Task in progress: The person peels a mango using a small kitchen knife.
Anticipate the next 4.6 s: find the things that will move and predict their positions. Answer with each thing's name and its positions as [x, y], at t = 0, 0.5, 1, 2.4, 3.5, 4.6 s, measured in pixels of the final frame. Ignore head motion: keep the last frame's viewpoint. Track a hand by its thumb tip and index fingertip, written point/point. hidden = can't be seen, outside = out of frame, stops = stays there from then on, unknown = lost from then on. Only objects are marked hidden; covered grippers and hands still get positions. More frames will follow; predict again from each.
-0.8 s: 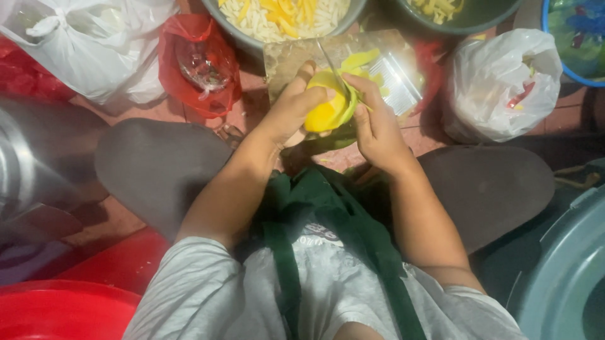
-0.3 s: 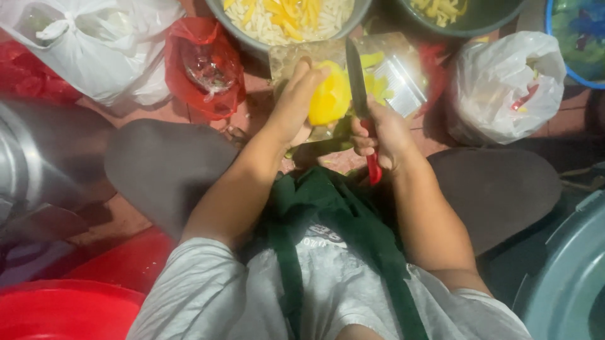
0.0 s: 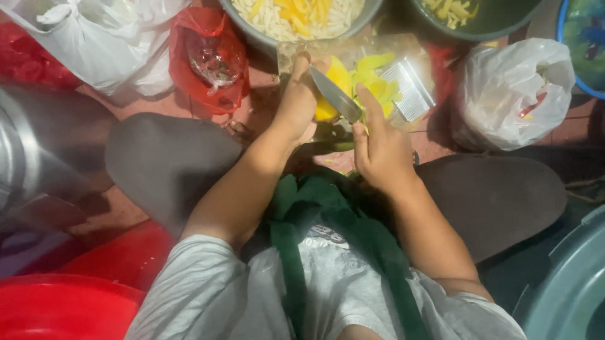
yellow mango: [330, 92] [346, 108] [332, 102] [344, 113] [346, 89] [344, 108]
red-handled kitchen knife: [349, 110] [352, 110] [355, 110] [359, 102] [377, 82] hidden
left hand: [322, 61]/[322, 67] [341, 71]/[354, 73] [329, 67]/[334, 73] [342, 80]/[344, 72] [333, 67]/[346, 55] [343, 81]/[341, 80]
right hand: [358, 123]/[365, 86] [385, 96]/[380, 73] [368, 121]/[369, 83] [371, 120]/[372, 84] [368, 92]/[365, 75] [365, 92]/[360, 73]

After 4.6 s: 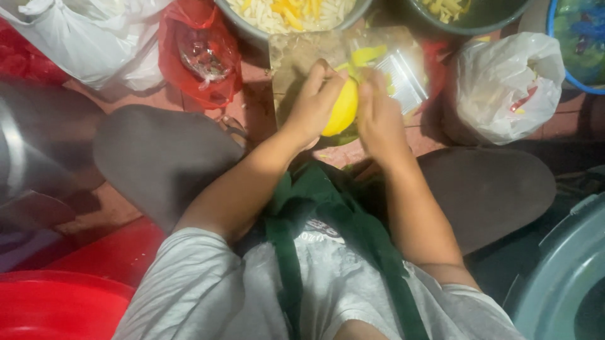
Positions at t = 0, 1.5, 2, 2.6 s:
yellow mango: [341, 105] [246, 91] [247, 87] [279, 74]
red-handled kitchen knife: hidden [275, 53] [271, 44] [311, 38]
pile of green mango peels: [369, 64] [358, 88] [346, 92] [399, 96]
left hand: [340, 77]/[338, 76] [250, 44]/[254, 40] [243, 35]/[246, 32] [283, 20]/[285, 21]
right hand: [362, 88]/[357, 69] [374, 98]/[372, 78] [319, 111]/[339, 63] [355, 93]/[360, 84]

